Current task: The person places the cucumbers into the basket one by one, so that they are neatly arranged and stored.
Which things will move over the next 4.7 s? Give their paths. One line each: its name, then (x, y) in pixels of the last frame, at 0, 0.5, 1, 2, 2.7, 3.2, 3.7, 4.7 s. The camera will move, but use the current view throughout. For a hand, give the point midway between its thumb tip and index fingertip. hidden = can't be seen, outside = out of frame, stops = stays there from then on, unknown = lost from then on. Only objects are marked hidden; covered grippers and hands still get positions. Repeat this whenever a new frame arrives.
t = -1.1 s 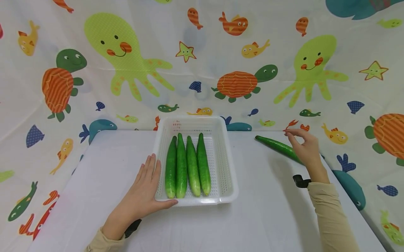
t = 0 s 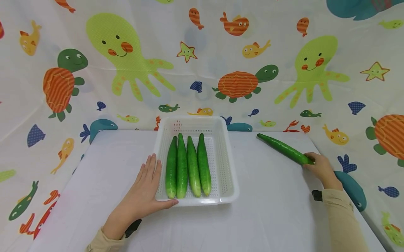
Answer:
green cucumber: (287, 150) (287, 145) (281, 138) (233, 145) (224, 146) (212, 152) (213, 161) (213, 164)
right hand: (302, 162) (302, 162) (293, 155) (247, 157) (227, 156) (211, 163) (209, 171) (207, 173)

